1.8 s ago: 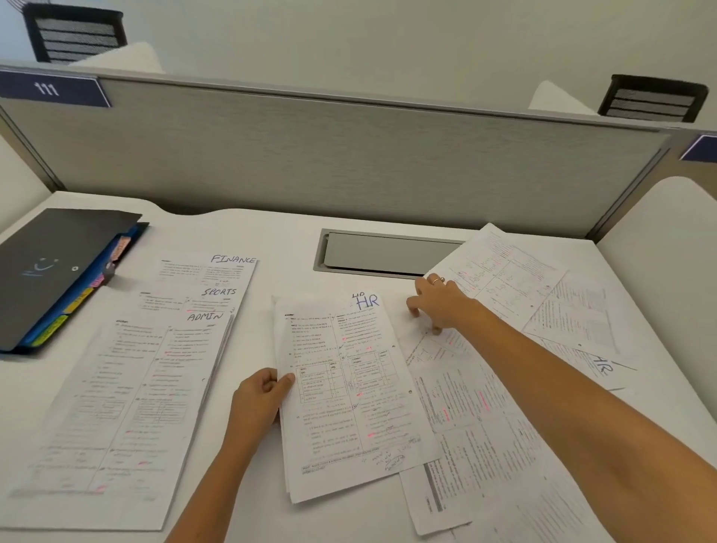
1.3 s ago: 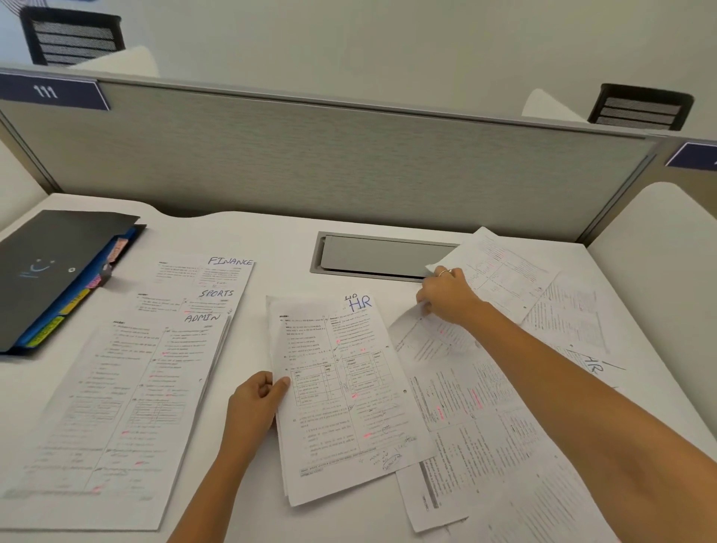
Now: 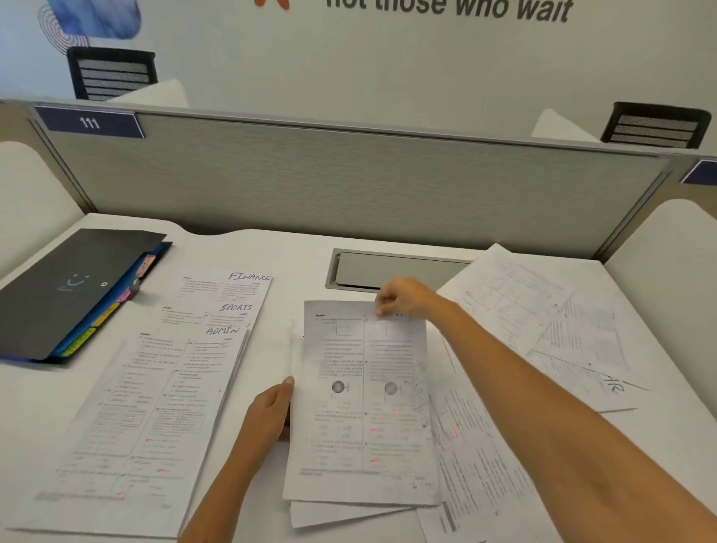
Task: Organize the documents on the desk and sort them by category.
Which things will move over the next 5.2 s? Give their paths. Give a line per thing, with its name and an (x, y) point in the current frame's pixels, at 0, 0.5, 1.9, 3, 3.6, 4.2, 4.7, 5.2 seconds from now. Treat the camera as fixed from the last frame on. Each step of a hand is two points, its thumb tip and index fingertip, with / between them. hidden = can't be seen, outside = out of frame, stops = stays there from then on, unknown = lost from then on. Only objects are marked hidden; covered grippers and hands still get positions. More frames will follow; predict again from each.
stack of HR papers: (347, 431) (347, 415) (382, 369) (389, 419) (389, 420) (384, 433) (379, 435) (338, 452)
HR sheet with two round figures: (363, 401) (347, 406) (380, 362) (388, 416) (387, 417) (382, 428) (378, 430) (334, 455)
HR sheet with branching diagrams: (583, 383) (583, 383) (583, 383) (568, 382) (582, 381) (665, 292) (655, 188) (409, 427)
left hand: (292, 379)/(291, 414) (291, 390)/(295, 398) (359, 376)/(355, 366) (362, 411)/(357, 397) (363, 410)/(355, 395) (355, 419)/(347, 396) (350, 417)/(348, 405) (309, 385)/(344, 398)
right hand: (378, 315)/(379, 314) (390, 335)/(410, 309) (410, 378)/(416, 363) (579, 392)/(633, 392) (586, 385)/(628, 391) outside outside (435, 327)/(445, 339)

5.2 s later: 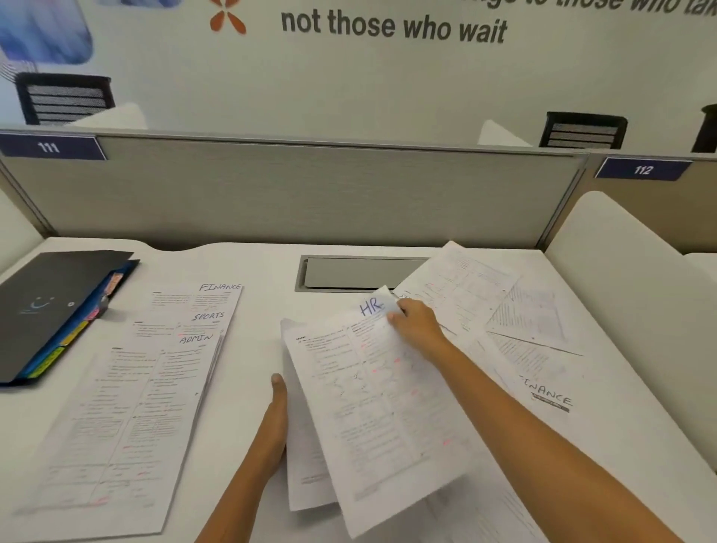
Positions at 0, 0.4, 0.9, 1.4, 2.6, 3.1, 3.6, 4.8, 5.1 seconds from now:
stack of HR papers: (311, 431) (354, 416) (346, 336) (323, 352) (105, 485) (104, 487) (93, 484) stops
HR sheet with branching diagrams: (375, 403) (354, 410) (346, 335) (320, 353) (96, 485) (100, 484) (93, 481) stops
sheet labeled ADMIN: (493, 509) (493, 509) (493, 509) (493, 509) (493, 509) (493, 509) (493, 509) (379, 469) (379, 463)
FINANCE sheet with pink marks: (482, 369) (482, 369) (482, 369) (482, 369) (482, 369) (482, 369) (433, 405) (310, 359) (310, 359)
left hand: (281, 375)/(316, 386) (318, 400)/(316, 392) (323, 362)/(322, 342) (299, 384)/(306, 367) (40, 476)/(27, 450) (57, 461)/(26, 436) (272, 474)/(271, 442) (318, 457)/(285, 404) (300, 441)/(289, 412)
right hand: (394, 313)/(402, 322) (376, 336)/(383, 328) (382, 329)/(382, 322) (357, 361)/(366, 357) (139, 468)/(171, 440) (159, 456)/(200, 428) (412, 437)/(430, 408) (400, 381)/(405, 367) (423, 418)/(460, 393)

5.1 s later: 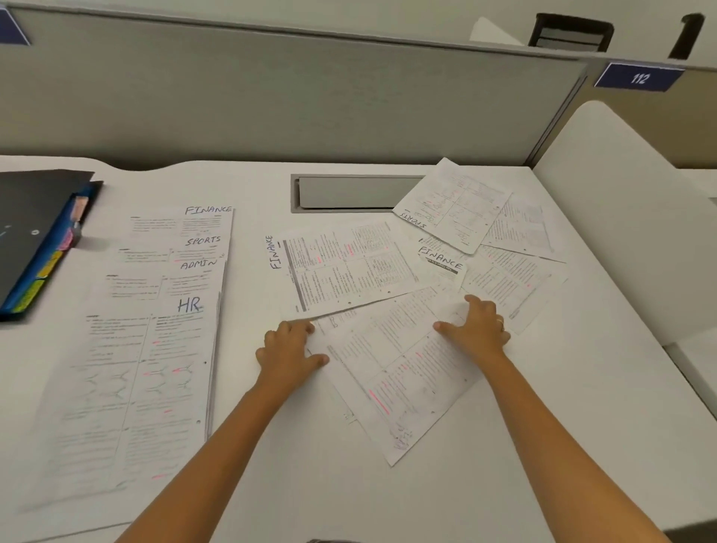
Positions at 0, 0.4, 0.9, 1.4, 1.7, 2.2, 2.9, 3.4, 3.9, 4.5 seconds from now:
sheet labeled ADMIN: (398, 364) (413, 368) (401, 313) (404, 253) (418, 273) (421, 244) (391, 286) (415, 293) (359, 366) (336, 360)
left hand: (326, 352)/(310, 327) (320, 352)/(318, 348) (330, 279)/(329, 266) (305, 226)/(318, 235) (403, 258)/(405, 267) (389, 289)/(390, 293) (340, 258)/(361, 262) (340, 303)/(297, 283) (331, 359)/(323, 350) (316, 358)/(311, 353)
right hand: (435, 324)/(467, 300) (449, 332)/(479, 322) (444, 353)/(422, 287) (503, 248)/(503, 250) (518, 228)/(512, 224) (525, 214)/(528, 204) (473, 233)/(495, 179) (478, 258)/(474, 256) (407, 336)/(409, 330) (431, 348)/(428, 345)

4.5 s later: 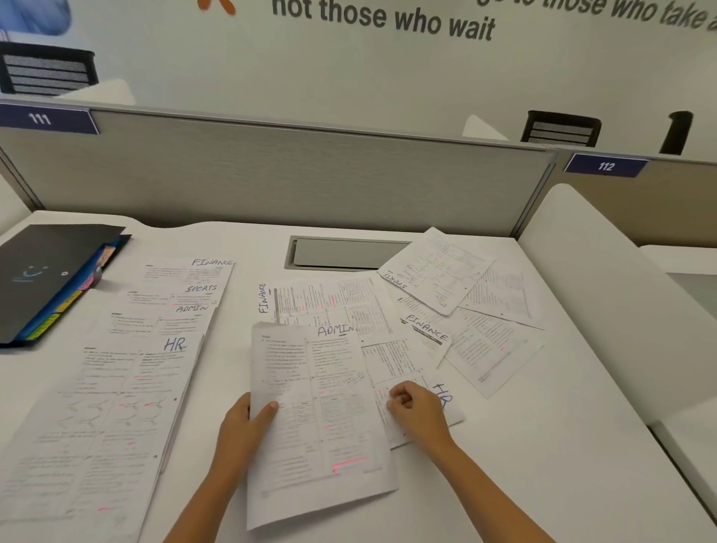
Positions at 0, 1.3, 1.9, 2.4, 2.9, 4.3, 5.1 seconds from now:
stack of HR papers: (95, 431) (95, 431) (95, 431) (87, 422) (28, 411) (116, 433) (90, 434)
HR sheet with branching diagrams: (95, 429) (95, 429) (95, 429) (87, 420) (28, 409) (116, 431) (90, 432)
sheet labeled ADMIN: (317, 416) (270, 367) (268, 326) (287, 260) (202, 314) (162, 322) (162, 322)
HR sheet with margin scribbles: (398, 381) (398, 381) (398, 381) (398, 381) (398, 381) (398, 381) (368, 408)
left hand: (278, 403)/(275, 398) (130, 366)/(141, 328) (132, 370)/(142, 334) (115, 339)/(123, 341) (52, 311)/(58, 321) (136, 339)/(150, 321) (276, 405)/(265, 365)
right hand: (393, 404)/(390, 400) (320, 356)/(320, 357) (312, 330)/(311, 326) (321, 287)/(319, 284) (245, 303)/(247, 301) (209, 349)/(217, 351) (402, 379)/(425, 367)

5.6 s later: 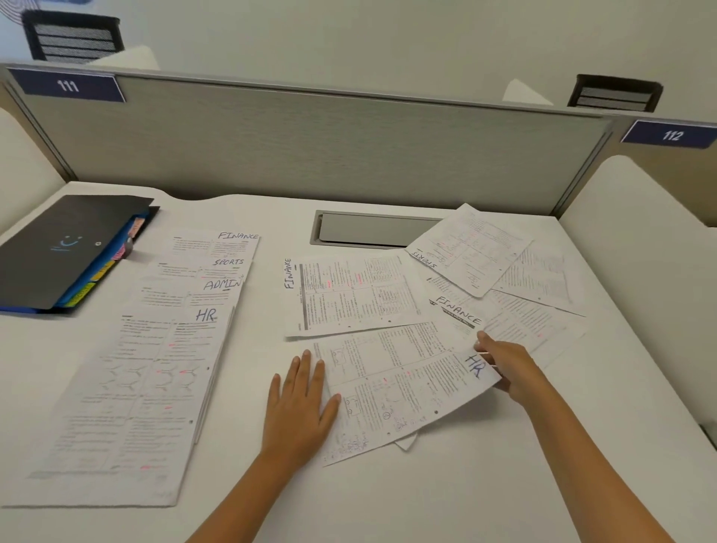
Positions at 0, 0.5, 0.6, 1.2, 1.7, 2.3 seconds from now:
HR sheet with margin scribbles: (398, 386) (391, 390) (392, 392) (532, 350) (394, 399) (271, 385)
left hand: (335, 393)/(315, 363) (338, 395)/(310, 383) (340, 400)/(311, 383) (332, 405)/(312, 380) (317, 353)/(325, 356) (250, 352)/(255, 346)
right hand: (477, 336)/(474, 350) (452, 366)/(449, 360) (449, 379)/(448, 367) (608, 349)/(610, 340) (442, 329)/(437, 327) (364, 353)/(363, 352)

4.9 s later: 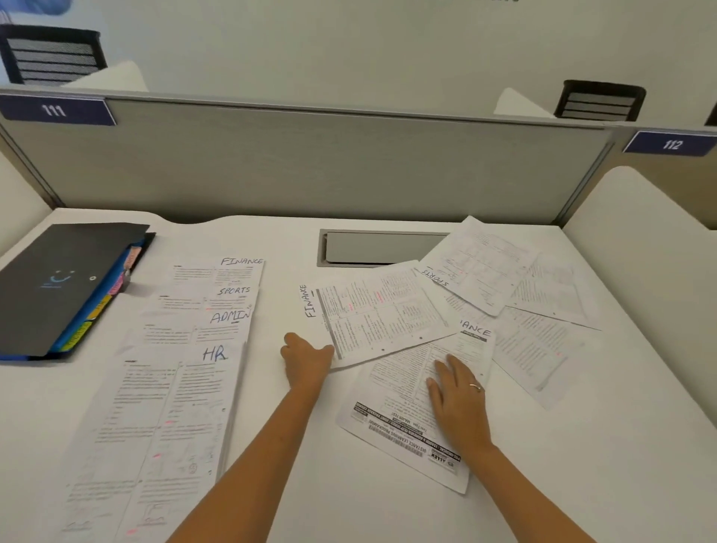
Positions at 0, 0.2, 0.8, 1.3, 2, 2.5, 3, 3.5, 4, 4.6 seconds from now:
FINANCE sheet with pink marks: (375, 313) (381, 312) (368, 314) (377, 347) (424, 425) (437, 396) (430, 396) (391, 402) (380, 396) (380, 396)
FINANCE sheet with black banner: (420, 397) (420, 397) (420, 397) (420, 397) (420, 397) (432, 391) (426, 401) (390, 408) (383, 398) (383, 398)
sheet labeled SPORTS: (476, 265) (476, 265) (476, 265) (476, 265) (476, 265) (476, 265) (476, 265) (476, 265) (476, 265) (493, 278)
printed sheet with dense text: (536, 347) (536, 347) (536, 347) (536, 347) (536, 347) (536, 347) (536, 347) (523, 346) (528, 377) (509, 376)
left hand: (335, 348)/(300, 343) (358, 353)/(314, 346) (315, 347)/(306, 348) (310, 265)/(295, 244) (402, 327)/(389, 307) (415, 308)/(400, 295) (392, 339)/(374, 315) (362, 363)/(348, 333) (422, 369)/(397, 343) (405, 369)/(386, 346)
right hand: (431, 380)/(437, 370) (435, 381)/(437, 372) (438, 385)/(438, 373) (471, 337)/(487, 318) (483, 352)/(467, 364) (477, 368)/(497, 346) (474, 364)/(504, 344) (502, 364)/(517, 356) (498, 361)/(505, 368) (500, 310)/(495, 312)

